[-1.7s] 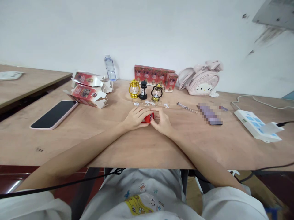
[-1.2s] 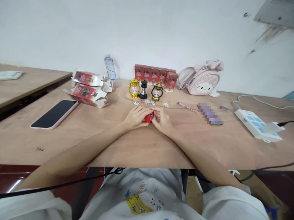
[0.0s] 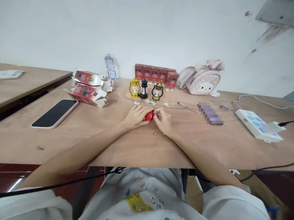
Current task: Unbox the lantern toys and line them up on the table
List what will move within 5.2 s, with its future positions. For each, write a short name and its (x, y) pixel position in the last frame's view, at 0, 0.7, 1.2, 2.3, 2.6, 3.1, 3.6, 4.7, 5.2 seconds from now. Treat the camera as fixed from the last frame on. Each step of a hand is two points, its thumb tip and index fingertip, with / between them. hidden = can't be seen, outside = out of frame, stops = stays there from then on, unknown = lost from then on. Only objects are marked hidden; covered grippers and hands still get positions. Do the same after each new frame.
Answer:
red toy lantern: (147, 116) (139, 111) (138, 110) (135, 106) stops
left hand: (151, 120)/(153, 109) (148, 116)/(158, 113) (145, 115)/(152, 107) (141, 109)/(144, 100) stops
right hand: (155, 115)/(155, 114) (159, 112)/(158, 111) (155, 126)/(154, 119) (139, 127)/(141, 127) (141, 125)/(145, 126) (144, 124)/(149, 123) (145, 123)/(149, 124) (143, 125)/(149, 124) (145, 129)/(151, 128)

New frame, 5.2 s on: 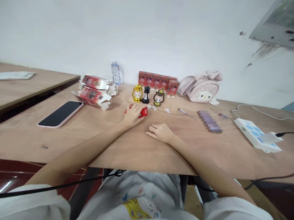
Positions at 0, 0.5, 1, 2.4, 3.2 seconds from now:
red toy lantern: (137, 111) (137, 111) (137, 111) (137, 112) (149, 121)
left hand: (144, 115)/(147, 106) (144, 115)/(147, 106) (144, 115)/(147, 106) (144, 117)/(149, 108) (153, 135)/(162, 141)
right hand: (146, 133)/(151, 132) (148, 131)/(152, 132) (149, 132)/(153, 135) (166, 102)/(167, 103) (151, 117)/(151, 119)

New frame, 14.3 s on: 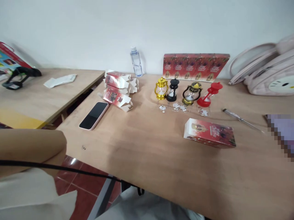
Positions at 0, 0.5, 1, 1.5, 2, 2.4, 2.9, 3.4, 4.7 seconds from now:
red cardboard lantern box: (209, 133) (209, 133) (201, 134) (173, 127) (169, 121) (168, 121) (168, 123) (168, 125) (171, 130)

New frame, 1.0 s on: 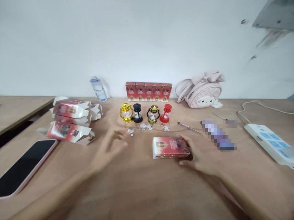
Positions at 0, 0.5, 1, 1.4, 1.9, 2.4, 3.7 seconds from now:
red cardboard lantern box: (171, 148) (146, 148) (141, 144) (140, 144) (141, 145) (142, 147) (145, 152)
left hand: (131, 143)/(129, 134) (143, 153)/(138, 140) (139, 146)/(134, 136) (140, 149)/(133, 136) (139, 151)/(133, 137) (141, 153)/(135, 138) (144, 158)/(140, 141)
right hand: (180, 163)/(179, 136) (162, 152)/(159, 137) (170, 141)/(170, 129) (167, 144)/(164, 144) (165, 146)/(163, 131) (163, 148)/(161, 140) (162, 152)/(159, 150)

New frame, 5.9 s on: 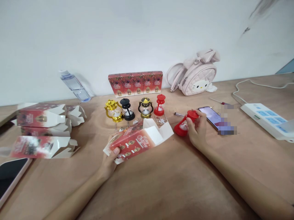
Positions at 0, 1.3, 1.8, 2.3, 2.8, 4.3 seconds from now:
red cardboard lantern box: (131, 143) (151, 148) (152, 143) (151, 144) (151, 147) (151, 147)
left hand: (119, 148)/(121, 134) (137, 164)/(138, 143) (141, 165)/(141, 154) (141, 162)/(139, 158) (138, 163)/(139, 156) (142, 164)/(134, 168)

